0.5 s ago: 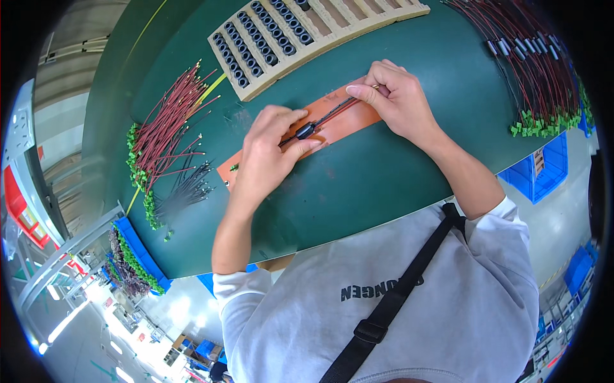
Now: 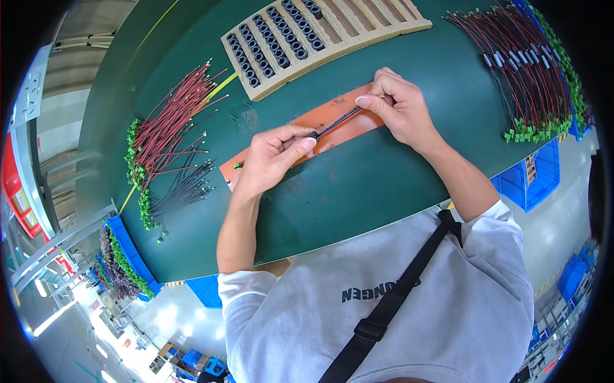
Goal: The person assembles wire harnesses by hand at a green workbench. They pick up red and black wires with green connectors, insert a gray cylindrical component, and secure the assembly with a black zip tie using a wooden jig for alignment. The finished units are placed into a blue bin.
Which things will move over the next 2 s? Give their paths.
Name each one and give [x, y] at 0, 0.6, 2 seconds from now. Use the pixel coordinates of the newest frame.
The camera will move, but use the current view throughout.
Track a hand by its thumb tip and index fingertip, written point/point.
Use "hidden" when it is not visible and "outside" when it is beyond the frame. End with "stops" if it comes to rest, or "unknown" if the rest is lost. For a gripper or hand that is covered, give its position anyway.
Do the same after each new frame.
right hand: [356, 103]/[372, 104] [352, 89]/[369, 93] [346, 79]/[337, 102]

